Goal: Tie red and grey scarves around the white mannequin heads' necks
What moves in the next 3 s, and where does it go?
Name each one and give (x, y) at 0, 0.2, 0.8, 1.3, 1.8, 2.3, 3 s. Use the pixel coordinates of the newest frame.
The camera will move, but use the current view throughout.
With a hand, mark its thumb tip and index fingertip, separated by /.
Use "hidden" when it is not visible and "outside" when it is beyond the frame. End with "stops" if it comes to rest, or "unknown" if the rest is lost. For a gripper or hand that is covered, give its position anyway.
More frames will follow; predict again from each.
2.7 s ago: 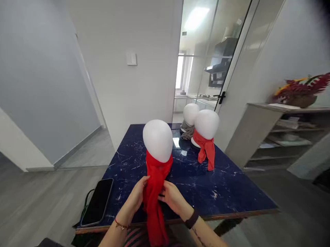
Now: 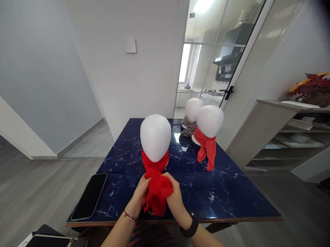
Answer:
bright red scarf: (156, 184) (159, 177) (154, 178) (152, 178) (154, 177) (155, 174) (157, 169)
left hand: (158, 178)/(155, 173) (156, 176)/(155, 172) (150, 174)/(151, 170) (154, 176)/(152, 171) (155, 174)/(154, 170) (155, 173)/(155, 174) (142, 178)/(140, 185)
right hand: (161, 180)/(158, 181) (173, 164)/(173, 161) (159, 173)/(153, 164) (163, 166)/(161, 160) (158, 164)/(157, 173) (155, 179)/(161, 171) (168, 161)/(164, 163)

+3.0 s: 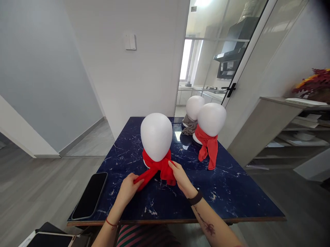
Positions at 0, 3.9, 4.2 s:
white mannequin head: (156, 139) (237, 146) (239, 147)
bright red scarf: (158, 169) (237, 191) (240, 191)
left hand: (142, 178)/(140, 184) (213, 179)/(206, 164) (194, 201)/(195, 191)
right hand: (168, 160)/(164, 163) (239, 172)/(239, 157) (254, 198)/(254, 188)

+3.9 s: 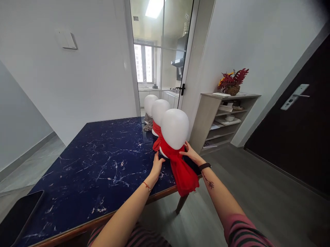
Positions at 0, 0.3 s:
left hand: (162, 163)/(159, 152) (144, 186)/(146, 177)
right hand: (180, 152)/(182, 140) (185, 167)/(187, 160)

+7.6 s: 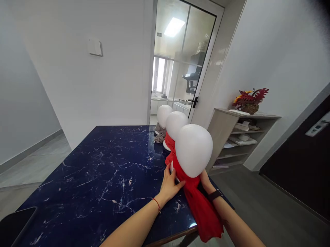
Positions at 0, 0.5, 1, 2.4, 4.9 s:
white mannequin head: (192, 152) (145, 146) (121, 144) stops
bright red scarf: (197, 198) (151, 200) (133, 189) (132, 191) (125, 177)
left hand: (185, 183)/(178, 166) (140, 172)/(136, 160) (119, 168)/(116, 161) (110, 174)/(112, 161) (107, 169)/(105, 160)
right hand: (198, 162)/(194, 160) (158, 156)/(155, 150) (137, 154)/(135, 151) (130, 177)/(131, 177) (152, 143)/(152, 144)

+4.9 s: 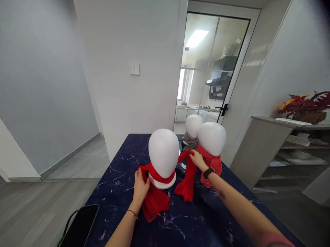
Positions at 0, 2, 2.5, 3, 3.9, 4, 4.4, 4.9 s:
bright red scarf: (164, 188) (147, 155) (178, 202) (179, 186) (117, 174) (121, 176) (127, 176) (145, 145)
left hand: (147, 177)/(143, 168) (156, 182)/(149, 171) stops
right hand: (187, 154)/(188, 155) (161, 113)/(159, 109) (202, 201)/(196, 193) (197, 173)/(193, 169) (121, 190)/(115, 173) (134, 217)/(127, 197) (178, 186)/(180, 189) (179, 187)/(179, 192)

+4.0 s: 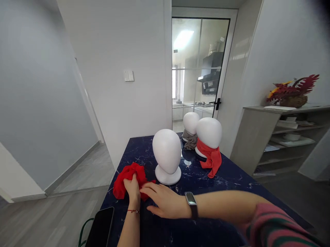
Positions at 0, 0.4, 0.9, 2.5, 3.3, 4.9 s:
white mannequin head: (167, 155) (167, 155) (167, 155) (135, 145) hidden (137, 138)
bright red scarf: (130, 178) (136, 178) (148, 147) (159, 148) stops
left hand: (135, 172)/(136, 172) (142, 167)/(142, 166) (153, 160)/(153, 153) (141, 159)/(128, 154) unknown
right hand: (150, 211)/(141, 195) (185, 179)/(187, 182) (185, 180)/(186, 185) (184, 182)/(185, 186) (183, 182)/(184, 185) (216, 152)/(215, 153)

